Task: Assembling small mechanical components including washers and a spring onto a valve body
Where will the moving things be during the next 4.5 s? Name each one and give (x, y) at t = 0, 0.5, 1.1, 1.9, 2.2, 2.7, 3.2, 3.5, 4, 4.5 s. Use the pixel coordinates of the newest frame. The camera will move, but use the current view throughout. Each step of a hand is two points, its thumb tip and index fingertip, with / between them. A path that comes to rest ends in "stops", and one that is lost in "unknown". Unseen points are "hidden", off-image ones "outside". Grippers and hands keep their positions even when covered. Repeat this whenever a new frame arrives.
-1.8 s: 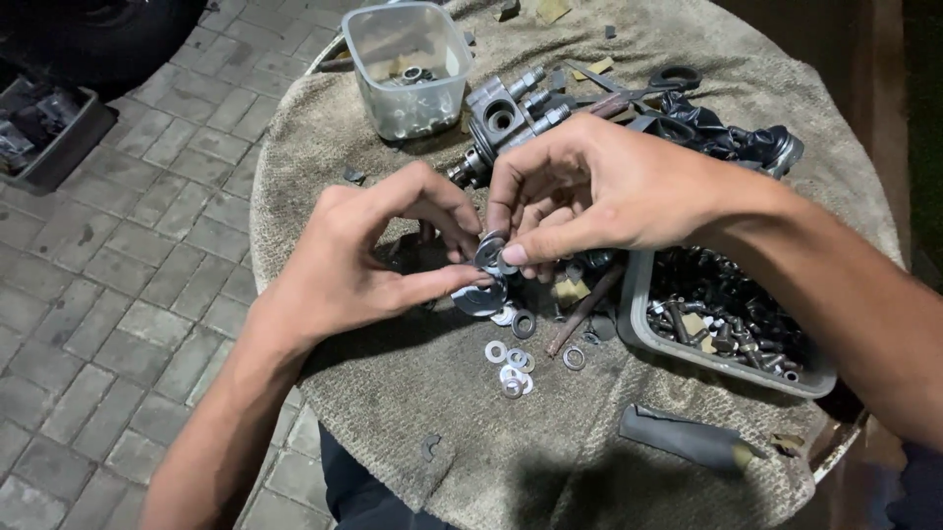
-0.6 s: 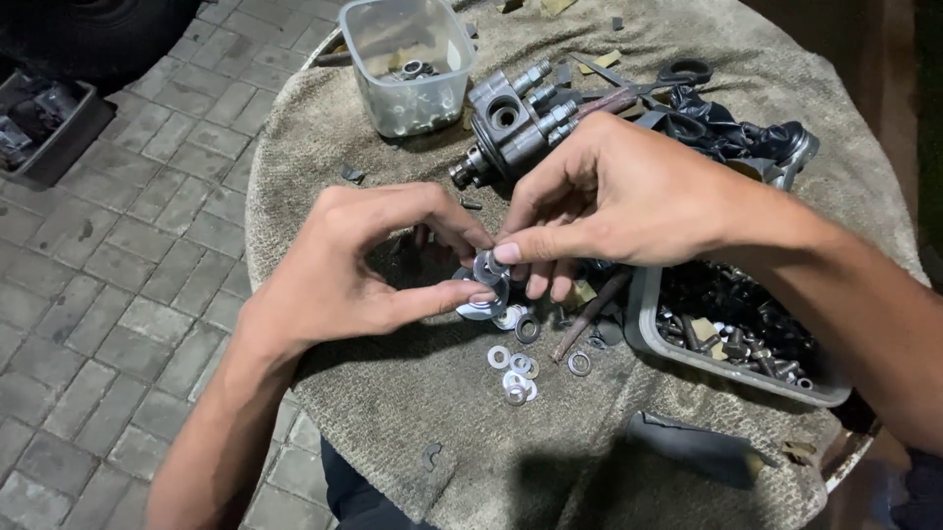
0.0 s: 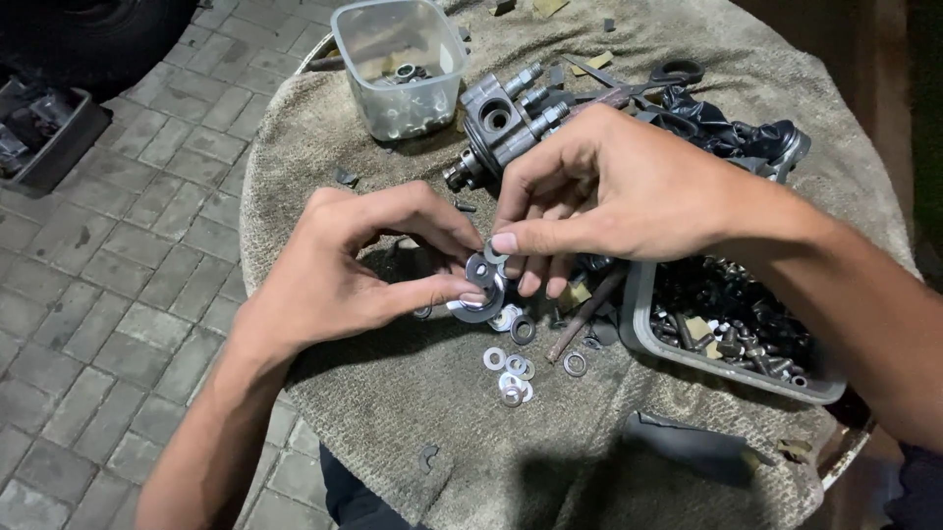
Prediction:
left hand: (484, 310)/(480, 250) (488, 301)/(491, 243) (490, 296)/(480, 255) (472, 344)/(488, 252) (480, 332)/(476, 272) (481, 325)/(457, 283) (484, 324)/(446, 278) (481, 320)/(443, 271) (488, 319)/(443, 267) (490, 338)/(479, 258)
right hand: (498, 258)/(492, 266) (507, 262)/(499, 262) (504, 231)/(503, 237) (512, 317)/(478, 259) (499, 326)/(466, 254) (485, 331)/(457, 254) (512, 282)/(436, 272) (492, 303)/(451, 266) (497, 318)/(448, 265) (545, 322)/(497, 245)

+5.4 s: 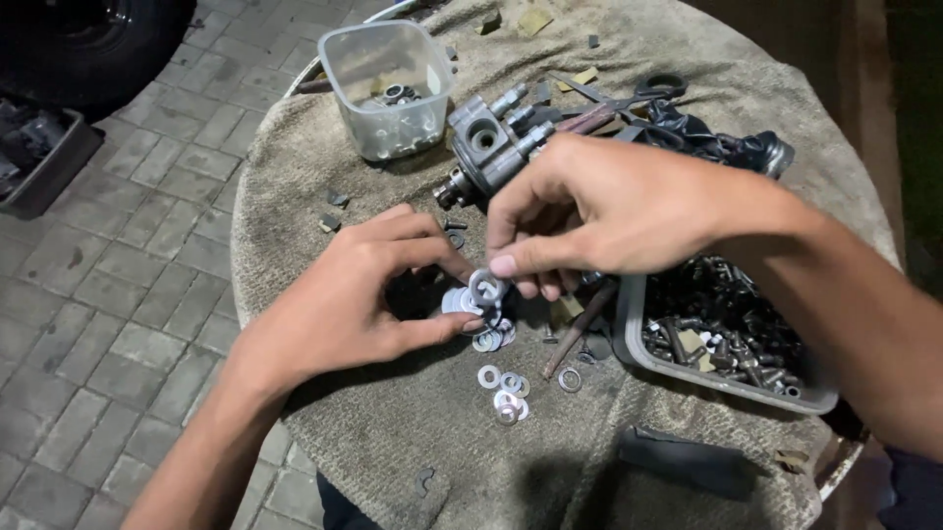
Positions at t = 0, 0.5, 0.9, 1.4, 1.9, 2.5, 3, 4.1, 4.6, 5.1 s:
bright silver washer: (485, 286) (478, 301) (477, 300) (473, 299) (472, 301) (469, 304) (475, 294) (446, 253) (472, 292) (474, 291)
flat silver washer: hidden hidden hidden hidden hidden hidden hidden (492, 233) (489, 290) (483, 288)
left hand: (479, 331)/(470, 287) (479, 331)/(470, 286) (483, 327)/(467, 289) (481, 326)/(469, 289) (481, 334)/(471, 289) (482, 328)/(470, 290) (488, 329)/(474, 279) (453, 275)/(442, 230) (487, 318)/(470, 274) (483, 310)/(463, 273)
right hand: (492, 282)/(507, 300) (491, 275)/(498, 283) (504, 309)/(503, 301) (527, 314)/(520, 299) (540, 304)/(548, 308) (530, 302)/(520, 311) (520, 289)/(524, 282) (498, 260)/(486, 214) (491, 312)/(468, 269) (485, 311)/(470, 274)

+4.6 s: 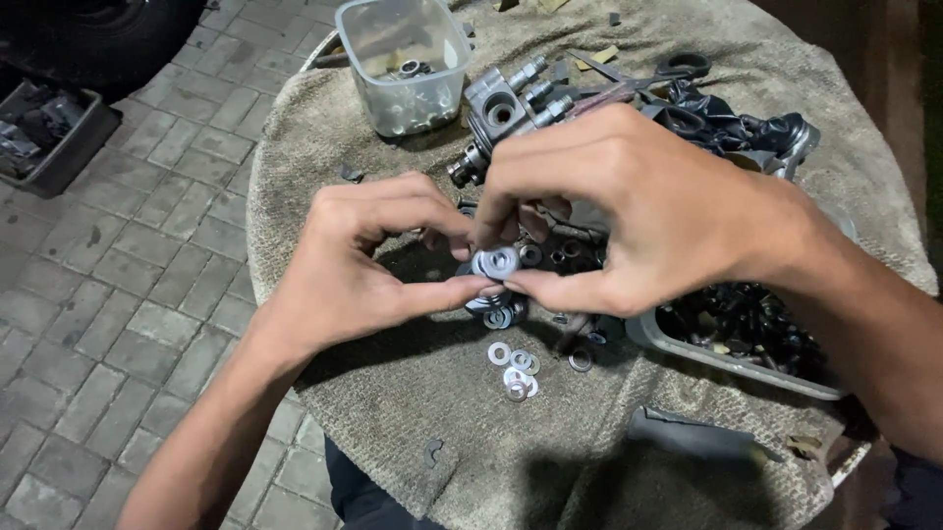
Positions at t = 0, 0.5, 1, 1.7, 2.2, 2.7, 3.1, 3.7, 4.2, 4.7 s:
bunch of steel washers: (501, 317) (501, 317) (501, 317) (501, 317) (501, 317) (501, 317) (504, 310) (514, 316) (519, 317) (525, 308)
left hand: (499, 290)/(483, 245) (495, 282)/(475, 245) (493, 281)/(488, 242) (500, 329)/(495, 234) (501, 307)/(501, 264) (493, 317)/(489, 263) (485, 266)/(465, 258) (473, 271)/(453, 262) (474, 277)/(462, 262) (483, 327)/(473, 261)
right hand: (504, 282)/(482, 239) (498, 282)/(484, 244) (497, 284)/(483, 245) (508, 285)/(487, 243) (537, 292)/(503, 243) (516, 326)/(550, 311) (504, 321)/(539, 307) (515, 334)/(511, 295) (529, 330)/(506, 300) (538, 322)/(524, 301)

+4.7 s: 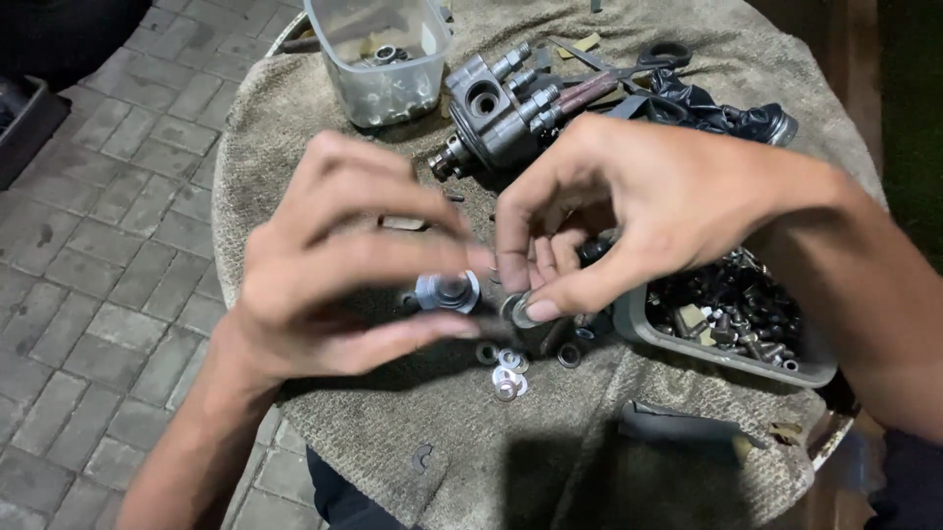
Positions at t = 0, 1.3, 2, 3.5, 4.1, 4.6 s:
bunch of steel washers: (520, 309) (439, 245) (424, 211) (448, 215) (453, 253) (451, 265)
left hand: (478, 332)/(468, 263) (439, 252)/(417, 242) (422, 211)/(391, 221) (446, 231)/(425, 219) (420, 261)/(433, 258) (383, 242)/(411, 236)
right hand: (537, 325)/(520, 303) (462, 270)/(454, 251) (451, 273)/(430, 256) (470, 297)/(463, 239) (470, 270)/(462, 246) (459, 286)/(436, 239)

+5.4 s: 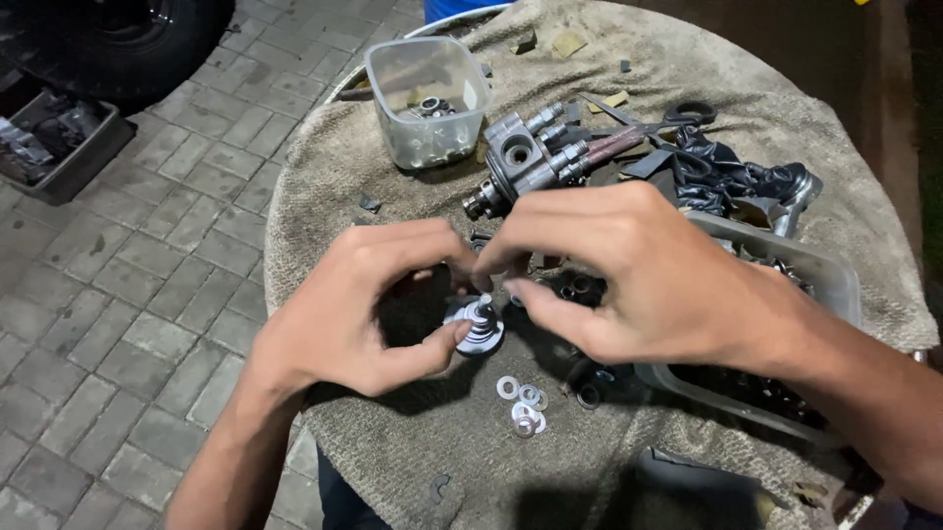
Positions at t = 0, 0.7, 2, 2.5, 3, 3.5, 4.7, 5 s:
small shiny washer: hidden (540, 288) (542, 287) (491, 306) (492, 320) hidden hidden hidden
left hand: (469, 330)/(465, 292) (503, 352)/(505, 310) (488, 293)/(490, 260) (469, 260)/(466, 249) (478, 301)/(486, 276) (498, 340)/(495, 312) (430, 261)/(462, 265) (472, 309)/(486, 296)
right hand: (509, 287)/(485, 266) (566, 288)/(548, 279) (556, 285)/(539, 286) (502, 320)/(512, 304) (548, 276)/(529, 254) (587, 261)/(578, 263) (512, 318)/(519, 303) (536, 280)/(540, 270)

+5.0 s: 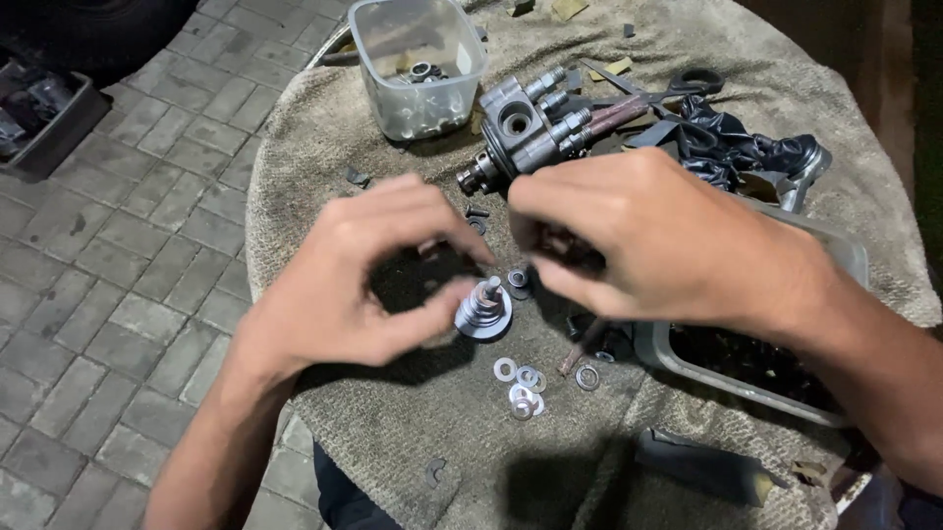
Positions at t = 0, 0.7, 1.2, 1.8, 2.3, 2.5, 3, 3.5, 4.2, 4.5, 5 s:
small steel washer: (526, 377) (526, 377) (532, 357) (540, 328) (501, 278) (493, 282) (496, 296) hidden hidden hidden hidden
small steel washer: hidden hidden hidden hidden (539, 338) (539, 338) (539, 338) (539, 337) (539, 336) (531, 323) (511, 288)
left hand: (468, 290)/(483, 276) (499, 319)/(498, 288) (483, 310)/(510, 269) (480, 307)/(498, 262) (476, 294)/(489, 256) (473, 278)/(486, 255) (483, 289)/(489, 276) (497, 309)/(482, 284) (498, 309)/(490, 285) stops
right hand: (534, 258)/(539, 248) (533, 325)/(534, 329) (557, 372)/(534, 380) (543, 330)/(544, 332) (502, 268)/(506, 269) (500, 280)/(505, 284) (540, 289)/(543, 293) (534, 412)/(545, 400) (550, 330)/(547, 337) (547, 331)/(546, 350) (518, 300)/(509, 279)

